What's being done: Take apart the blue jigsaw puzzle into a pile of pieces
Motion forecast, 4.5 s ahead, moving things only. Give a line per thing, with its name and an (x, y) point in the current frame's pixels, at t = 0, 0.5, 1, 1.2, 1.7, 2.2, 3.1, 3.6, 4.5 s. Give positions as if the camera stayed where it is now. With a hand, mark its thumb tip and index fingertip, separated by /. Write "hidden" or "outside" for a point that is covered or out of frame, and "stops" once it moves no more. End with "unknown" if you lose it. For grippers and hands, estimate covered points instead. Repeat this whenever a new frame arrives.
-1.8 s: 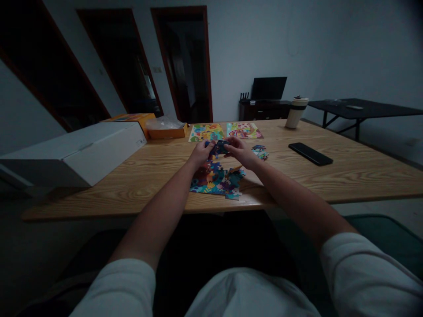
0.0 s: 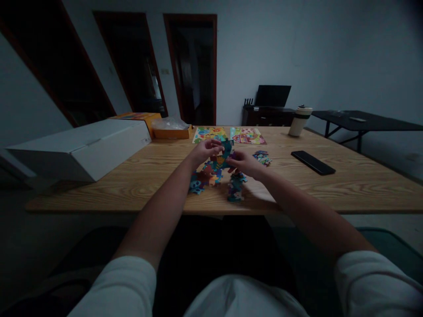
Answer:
blue jigsaw puzzle: (218, 167) (223, 171) (224, 171) (223, 170) (223, 172) (223, 172) (221, 180) (221, 177) (224, 179)
left hand: (223, 149)/(221, 146) (231, 158)/(226, 154) (232, 157)/(226, 153) (232, 158)/(227, 154) (235, 163)/(229, 159) (234, 158)/(226, 154) (238, 175)/(237, 174) (231, 154)/(231, 157) (231, 169)/(230, 168)
right hand: (224, 160)/(225, 161) (234, 151)/(236, 157) (236, 151)/(237, 157) (235, 151)/(237, 157) (236, 151)/(235, 155) (237, 152)/(235, 155) (257, 153)/(258, 148) (232, 164)/(232, 163) (233, 174)/(227, 164)

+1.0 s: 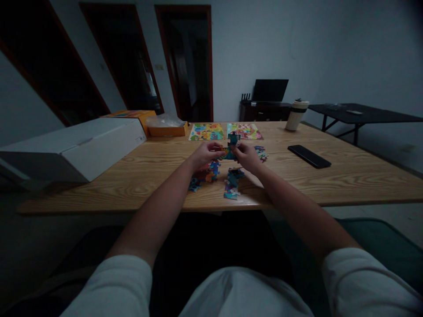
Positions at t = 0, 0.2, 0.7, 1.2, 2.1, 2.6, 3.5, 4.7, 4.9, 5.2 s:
blue jigsaw puzzle: (219, 167) (218, 167) (219, 169) (219, 169) (218, 177) (217, 173) (221, 176) (228, 169) stops
left hand: (227, 154)/(222, 150) (228, 154)/(223, 151) (231, 160)/(225, 156) (230, 154)/(222, 151) (234, 172)/(234, 170) (227, 151)/(227, 154) (227, 165)/(226, 165) (227, 179)/(231, 166) stops
right hand: (231, 148)/(233, 154) (230, 148)/(233, 153) (231, 147)/(231, 151) (233, 148)/(231, 151) (253, 148)/(254, 144) (228, 161)/(229, 160) (229, 170)/(223, 161) (241, 175)/(237, 167) stops

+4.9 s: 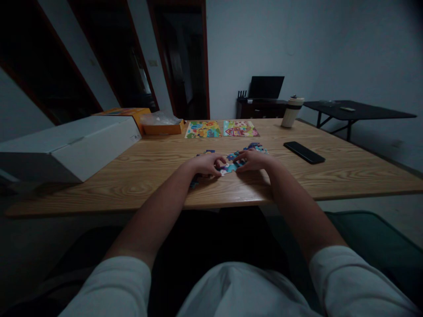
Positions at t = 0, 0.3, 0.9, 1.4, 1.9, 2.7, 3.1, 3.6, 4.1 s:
blue jigsaw puzzle: (225, 167) (225, 167) (223, 164) (221, 167) (219, 171) (198, 170) (198, 172) (212, 161) (215, 161)
left hand: (220, 176)/(226, 166) (221, 176)/(226, 166) (225, 172)/(226, 159) (227, 159)/(225, 160) (224, 170)/(220, 170) (201, 160)/(200, 156) (205, 161)/(205, 149) (216, 148)/(214, 137) (216, 144)/(212, 139)
right hand: (237, 172)/(234, 164) (237, 172)/(236, 166) (238, 161)/(235, 156) (235, 160)/(230, 154) (235, 154)/(232, 150) (234, 164)/(231, 164) (224, 167)/(222, 163) (216, 161)/(213, 158) (219, 162)/(215, 160)

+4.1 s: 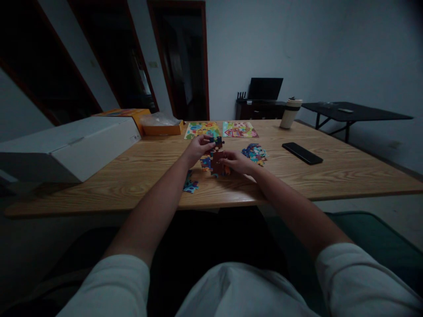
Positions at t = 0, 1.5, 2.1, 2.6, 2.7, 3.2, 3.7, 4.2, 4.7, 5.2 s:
blue jigsaw puzzle: (215, 161) (215, 153) (217, 153) (217, 153) (217, 153) (198, 172) (205, 166) (211, 164) (215, 162) (217, 153)
left hand: (215, 144)/(212, 139) (217, 144)/(218, 145) (222, 151)/(221, 147) (225, 156)/(224, 151) (225, 157)/(222, 151) (202, 140)/(199, 138) (211, 169)/(212, 155) (209, 166)/(209, 160) (211, 168)/(213, 162) (214, 155)/(213, 152)
right hand: (219, 162)/(214, 161) (224, 153)/(230, 133) (230, 148)/(232, 135) (224, 150)/(224, 145) (222, 153)/(221, 147) (242, 152)/(244, 144) (231, 157)/(229, 151) (214, 174)/(223, 170) (224, 170)/(220, 156) (226, 154)/(226, 152)

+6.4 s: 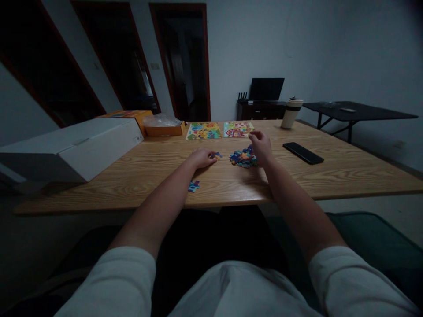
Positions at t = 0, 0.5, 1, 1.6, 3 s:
left hand: (217, 160)/(217, 155) (223, 162)/(220, 162) (229, 154)/(226, 157) (192, 199)/(198, 188) (195, 200)/(198, 194)
right hand: (250, 135)/(249, 134) (258, 133)/(258, 131) (258, 132)/(257, 130) (255, 132)/(255, 131) (214, 173)/(207, 171)

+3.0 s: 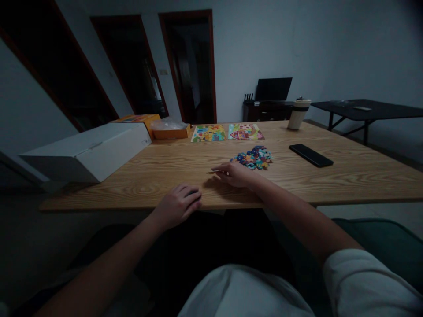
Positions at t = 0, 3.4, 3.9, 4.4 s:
pile of loose blue puzzle pieces: (254, 158) (204, 163) (203, 164) (200, 164)
left hand: (198, 202)/(201, 196) (207, 175)/(204, 158) (200, 165)/(199, 154) (190, 171)/(192, 161)
right hand: (217, 175)/(210, 173) (222, 157)/(218, 154) unknown

